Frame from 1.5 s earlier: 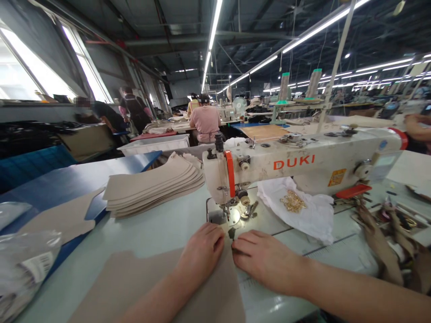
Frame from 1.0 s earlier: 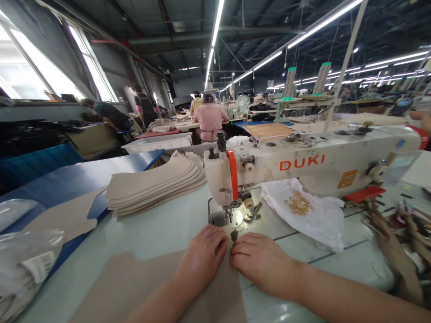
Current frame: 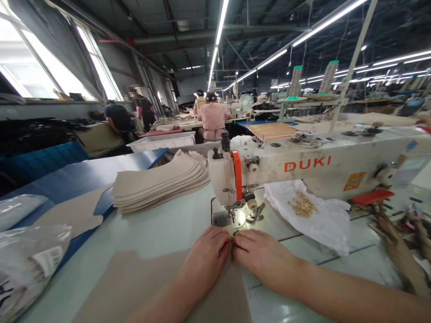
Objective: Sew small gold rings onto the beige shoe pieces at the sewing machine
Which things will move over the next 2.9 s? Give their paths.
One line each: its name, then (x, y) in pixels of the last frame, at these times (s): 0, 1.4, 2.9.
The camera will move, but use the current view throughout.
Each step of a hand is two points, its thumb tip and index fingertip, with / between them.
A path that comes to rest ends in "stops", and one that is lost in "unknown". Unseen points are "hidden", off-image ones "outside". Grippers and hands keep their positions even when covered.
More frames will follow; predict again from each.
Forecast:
beige shoe piece: (170, 289) (183, 251) (180, 250)
left hand: (228, 242)/(232, 247) (230, 220)/(236, 221) (228, 228)/(233, 219)
right hand: (237, 262)/(236, 258) (238, 237)/(234, 235) (236, 243)/(236, 241)

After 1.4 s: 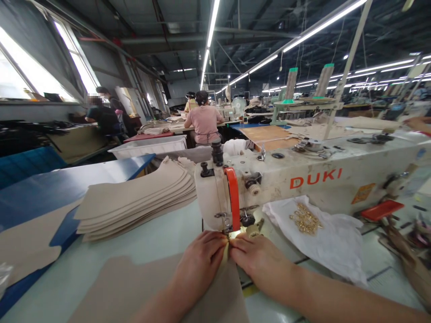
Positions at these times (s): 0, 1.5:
left hand: (225, 244)/(232, 245) (223, 254)/(229, 240)
right hand: (236, 263)/(231, 262) (233, 273)/(233, 270)

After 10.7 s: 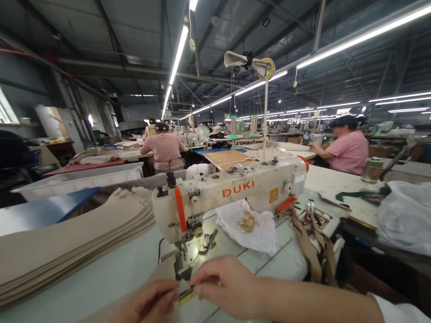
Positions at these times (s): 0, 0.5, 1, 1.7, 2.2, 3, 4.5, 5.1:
beige shoe piece: hidden (141, 315) outside outside stops
small gold ring: hidden hidden (243, 231) (179, 280) (173, 290) (166, 293) (164, 296) (164, 297)
small beige fabric tab: hidden hidden hidden (174, 284) (169, 296) (159, 302) (161, 299) (163, 297)
right hand: (195, 293)/(188, 295) (240, 224)/(241, 227) (227, 226)/(231, 230) (177, 279)/(186, 278) (177, 284)/(182, 285) (165, 289)/(176, 287) (170, 295)/(175, 297) (168, 300)/(175, 297)

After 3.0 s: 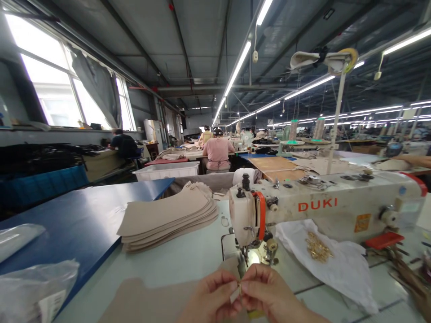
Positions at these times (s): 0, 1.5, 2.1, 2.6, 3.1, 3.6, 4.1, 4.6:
beige shoe piece: (175, 303) (175, 303) (175, 303) (175, 303) (175, 303) outside outside outside
small beige fabric tab: (234, 295) (233, 292) (236, 291) (239, 287) (241, 290) (241, 287) (238, 292) hidden
left hand: (241, 280)/(237, 286) (238, 295)/(226, 292) (237, 298)/(232, 293) (234, 293)/(239, 285) (238, 292)/(242, 296) (220, 285)/(230, 266) (227, 306)/(231, 280) (234, 290)/(240, 296)
right hand: (241, 285)/(246, 286) (241, 292)/(245, 296) (241, 297)/(246, 297) (245, 295)/(244, 296) (245, 295)/(242, 298) (250, 291)/(246, 296) (246, 294)/(245, 298) (242, 288)/(244, 292)

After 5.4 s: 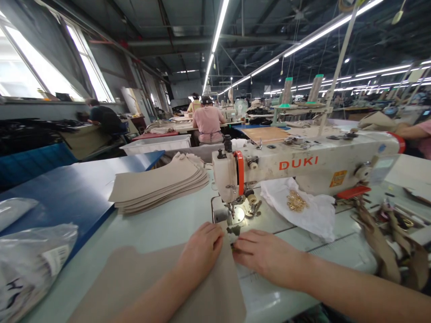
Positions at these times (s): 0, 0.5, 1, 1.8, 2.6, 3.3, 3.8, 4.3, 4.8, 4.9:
beige shoe piece: (165, 285) (168, 279) (174, 270) (166, 274) (192, 234) (193, 227) (190, 241) (190, 235) (187, 249) (187, 249)
left hand: (220, 236)/(224, 243) (221, 237)/(224, 244) (224, 233)/(226, 241) (221, 239)/(229, 240) (232, 221)/(237, 223) (231, 218)/(236, 219) (231, 220)/(236, 221) (231, 218)/(236, 220) (228, 224)/(233, 217) (228, 225)/(232, 218)
right hand: (243, 266)/(237, 261) (230, 265)/(229, 263) (229, 264)/(229, 265) (230, 254)/(229, 251) (238, 235)/(236, 231) (238, 231)/(234, 228) (238, 232)/(234, 230) (237, 232)/(234, 229) (238, 238)/(236, 236) (238, 238)/(236, 235)

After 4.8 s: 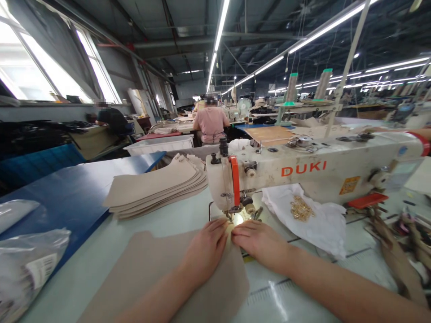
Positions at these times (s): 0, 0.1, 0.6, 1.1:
beige shoe piece: (170, 274) (170, 274) (173, 266) (172, 265)

